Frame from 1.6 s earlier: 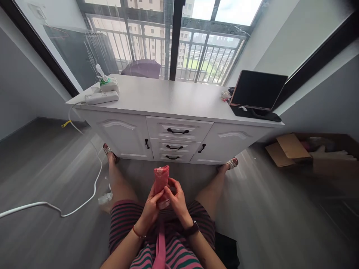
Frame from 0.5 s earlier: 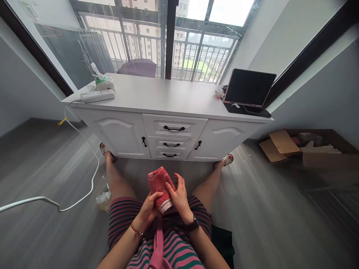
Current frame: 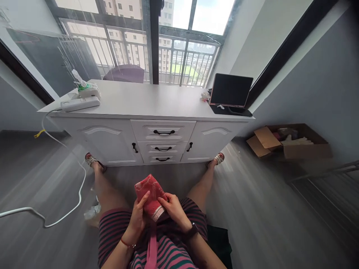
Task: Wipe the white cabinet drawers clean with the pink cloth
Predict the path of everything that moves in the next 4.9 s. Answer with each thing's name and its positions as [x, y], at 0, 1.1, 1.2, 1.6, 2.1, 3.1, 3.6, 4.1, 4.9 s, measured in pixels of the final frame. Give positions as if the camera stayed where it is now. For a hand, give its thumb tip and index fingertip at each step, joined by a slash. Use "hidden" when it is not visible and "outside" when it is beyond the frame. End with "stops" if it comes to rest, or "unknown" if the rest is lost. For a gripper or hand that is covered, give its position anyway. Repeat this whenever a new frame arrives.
pink cloth: [150, 196] [153, 189] [153, 190] [157, 190] [155, 190] [161, 181] [171, 155] [177, 165] [172, 158]
white drawer with black handle: [163, 148] [163, 148] [163, 148] [163, 148] [163, 150] [164, 158] [165, 163] stops
left hand: [151, 194]/[150, 188] [157, 193]/[155, 186] [157, 193]/[155, 186] [159, 192]/[157, 190] [154, 186]/[155, 186] [160, 177]/[161, 174] [168, 159]/[170, 155] [172, 169]/[179, 170] [175, 147]/[176, 146]
right hand: [157, 198]/[159, 205] [164, 194]/[164, 190] [165, 193]/[164, 190] [171, 165]/[170, 165] [164, 158]/[164, 152] unknown

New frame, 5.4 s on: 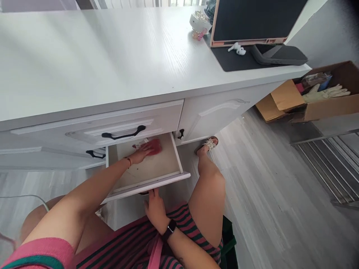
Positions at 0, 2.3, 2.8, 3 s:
pink cloth: [152, 147] [118, 184] [95, 243] [103, 218]
left hand: [145, 154]/[154, 150] [101, 197]/[120, 181] [102, 250]/[93, 248] [117, 221]/[107, 219]
right hand: [147, 202]/[147, 189] [160, 198]/[156, 194] [179, 179]/[182, 169] [180, 175]/[181, 169]

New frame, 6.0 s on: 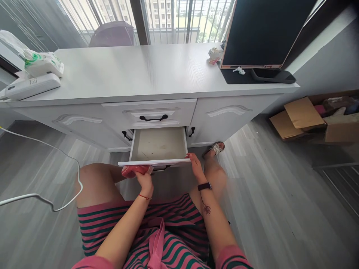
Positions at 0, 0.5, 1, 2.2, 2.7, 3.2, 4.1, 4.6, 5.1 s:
pink cloth: [135, 171] [156, 169] [178, 166] [126, 196] [134, 192] [121, 206] [143, 199] [139, 138] [121, 175]
white drawer with black handle: [158, 152] [158, 152] [158, 152] [158, 149] [158, 136] stops
right hand: [191, 155]/[186, 156] [192, 154]/[187, 156] [191, 154]/[187, 156] [159, 155]/[160, 156] [162, 134]/[161, 137] unknown

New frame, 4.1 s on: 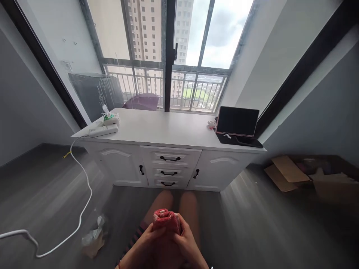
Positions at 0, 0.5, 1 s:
pink cloth: [165, 223] [162, 172] [150, 199]
left hand: [164, 226]/[170, 217] [159, 170]/[161, 170] [150, 203]/[156, 200]
right hand: [168, 228]/[167, 217] [166, 169]/[169, 164] [155, 204]/[158, 192]

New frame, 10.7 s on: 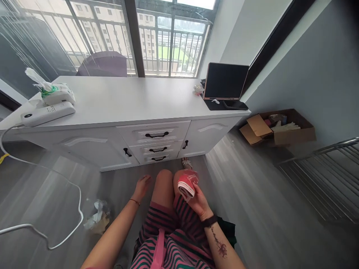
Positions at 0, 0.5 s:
pink cloth: [187, 185] [186, 156]
left hand: [149, 175]/[148, 176] [158, 162]/[157, 161]
right hand: [191, 182]/[187, 182] [190, 154]/[187, 153]

